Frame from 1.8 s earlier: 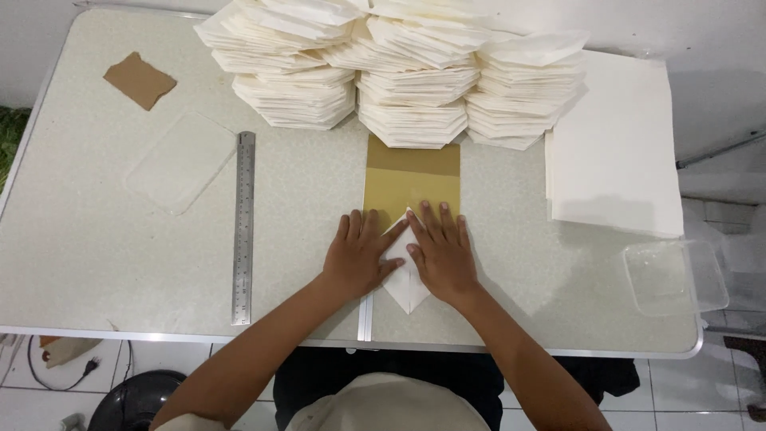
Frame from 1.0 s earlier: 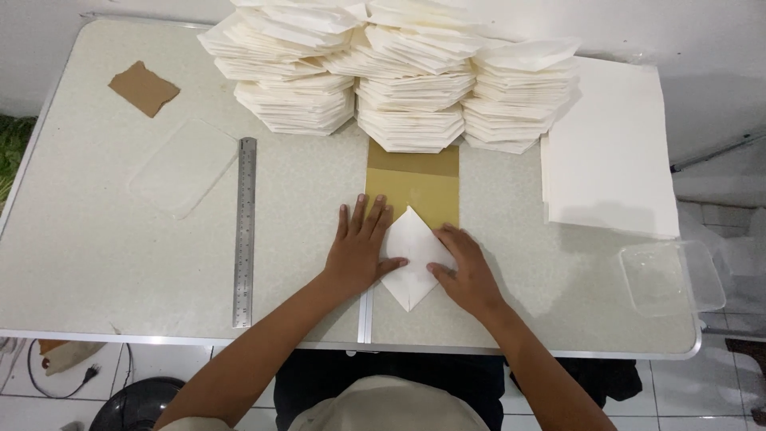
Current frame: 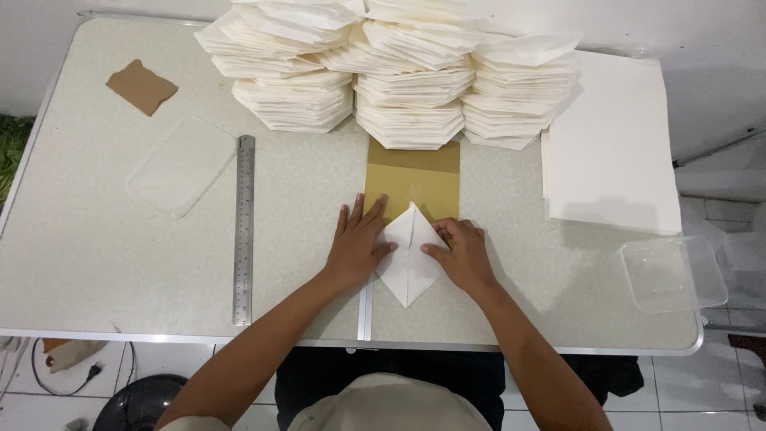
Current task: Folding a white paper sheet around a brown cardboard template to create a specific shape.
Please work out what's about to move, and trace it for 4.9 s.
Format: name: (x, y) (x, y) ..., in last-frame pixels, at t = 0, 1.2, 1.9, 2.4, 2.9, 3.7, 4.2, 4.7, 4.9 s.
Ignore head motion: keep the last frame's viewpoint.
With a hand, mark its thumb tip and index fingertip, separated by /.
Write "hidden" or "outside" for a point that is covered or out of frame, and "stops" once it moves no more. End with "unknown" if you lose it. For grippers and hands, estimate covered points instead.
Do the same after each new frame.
white folded paper sheet: (409, 255) (407, 261) (407, 266) (405, 267) (407, 269) (400, 276) (396, 282) (405, 272) (404, 273)
brown cardboard template: (413, 187) (412, 187) (413, 189) (414, 192) (416, 195) (419, 202) (422, 206) (405, 197) (403, 197)
left hand: (395, 244)/(388, 228) (399, 236)/(400, 235) (398, 247)/(399, 247) (404, 261)/(403, 253) (401, 260)/(415, 238) (399, 256)/(412, 251) (395, 261)/(408, 257) (386, 249)/(392, 239) (385, 247)/(386, 241)
right hand: (423, 247)/(431, 232) (419, 242)/(416, 243) (415, 253)/(413, 255) (410, 258)/(408, 260) (430, 243)/(427, 237) (423, 260)/(420, 257) (426, 264)/(424, 267) (430, 251)/(427, 248) (428, 249)/(426, 247)

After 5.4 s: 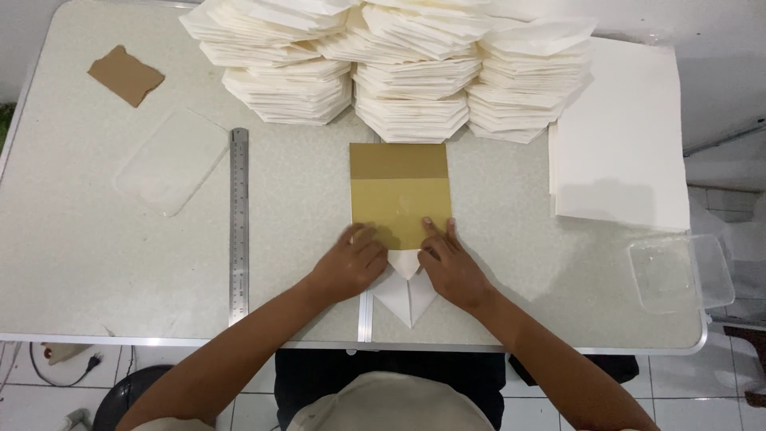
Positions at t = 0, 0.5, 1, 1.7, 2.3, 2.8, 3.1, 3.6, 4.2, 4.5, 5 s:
white folded paper sheet: (406, 280) (403, 285) (406, 286) (407, 289) (408, 290) (414, 288) (414, 287) (414, 270) (418, 264) stops
left hand: (385, 260)/(382, 255) (382, 253)/(378, 249) (387, 263)/(385, 262) (387, 272)/(386, 262) (388, 286)/(400, 272) (401, 311)/(413, 268) (401, 309)/(412, 270) (392, 273)/(409, 249) (403, 262)/(409, 233) (411, 241)/(412, 233) (418, 243)/(413, 234)
right hand: (421, 260)/(423, 257) (407, 269)/(399, 253) (407, 270)/(401, 255) (411, 280)/(400, 275) (418, 305)/(403, 278) (421, 301)/(410, 270) (422, 290)/(419, 263) (421, 314)/(418, 268) (414, 315)/(408, 287) (414, 314)/(412, 286) (417, 313)/(416, 287)

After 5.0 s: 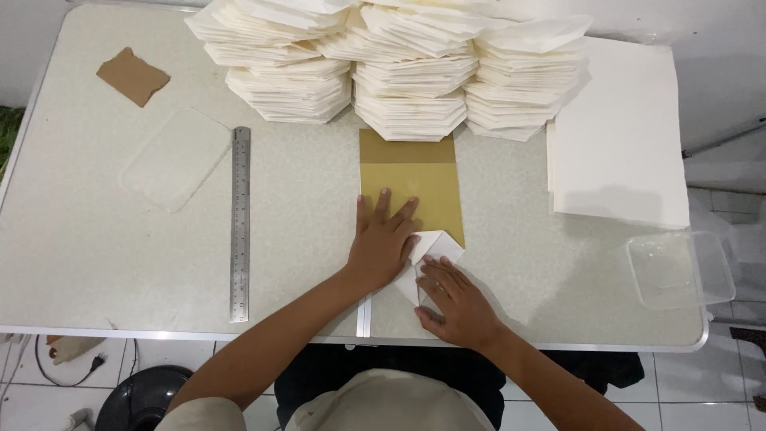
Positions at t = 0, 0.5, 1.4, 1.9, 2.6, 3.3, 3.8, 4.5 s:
left hand: (416, 237)/(411, 229) (418, 234)/(413, 230) (410, 253)/(413, 245) (396, 293)/(407, 273) (402, 285)/(405, 273) (408, 262)/(400, 268) (398, 262)/(394, 259) (399, 255)/(384, 260)
right hand: (415, 307)/(414, 281) (421, 309)/(406, 288) (414, 286)/(401, 275) (413, 289)/(405, 269) (424, 280)/(419, 269) (420, 261)/(432, 267) (416, 256)/(433, 269) (423, 260)/(439, 269)

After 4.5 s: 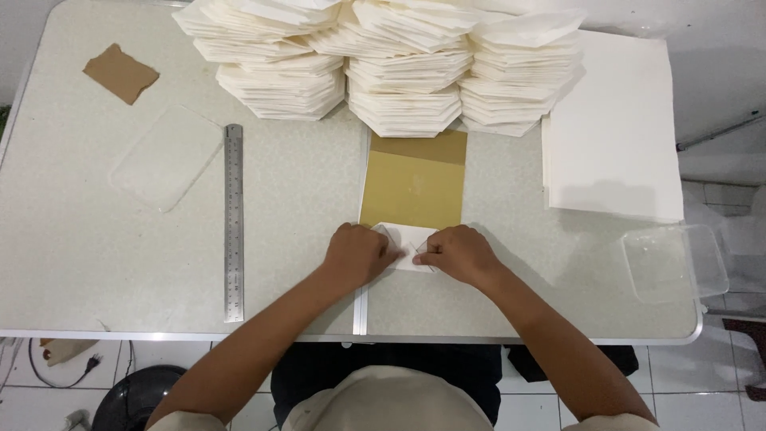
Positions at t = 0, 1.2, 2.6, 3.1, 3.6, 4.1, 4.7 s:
white folded paper sheet: (408, 247) (407, 247) (413, 265) (414, 263) (411, 262) (391, 269) (357, 224)
brown cardboard template: (414, 184) (417, 182) (416, 195) (416, 196) (418, 197) (427, 210) (441, 218)
left hand: (395, 253)/(380, 258) (384, 262)/(374, 230) (393, 277)/(415, 251) (402, 315)/(411, 265) (394, 306)/(405, 269) (377, 290)/(382, 271) (358, 218)/(351, 213)
right hand: (419, 258)/(436, 266) (428, 269)/(434, 247) (427, 285)/(420, 272) (429, 294)/(420, 271) (421, 238)/(445, 170) (450, 187)/(469, 170) (487, 211)/(487, 223)

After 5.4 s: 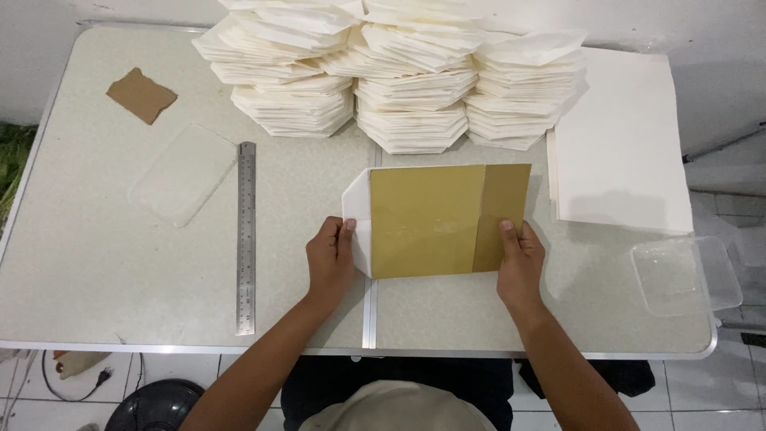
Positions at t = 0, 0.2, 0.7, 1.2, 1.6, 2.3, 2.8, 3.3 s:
white folded paper sheet: (359, 223) (359, 224) (355, 222) (362, 218) (356, 208) (305, 200) (364, 192) (410, 203)
brown cardboard template: (448, 221) (448, 223) (443, 222) (451, 220) (477, 215) (481, 218) (466, 228) (499, 226)
left hand: (346, 220)/(355, 236) (345, 222)/(353, 239) (341, 219)/(350, 237) (348, 219)/(350, 225) (312, 206)/(317, 214) (263, 198)/(260, 194) (309, 186)/(314, 176) (354, 200)/(357, 188)
right hand: (502, 214)/(494, 230) (503, 222)/(499, 241) (504, 224)/(500, 241) (506, 215)/(497, 234) (533, 212)/(529, 236) (539, 215)/(537, 239) (528, 229)/(526, 249) (537, 227)/(528, 246)

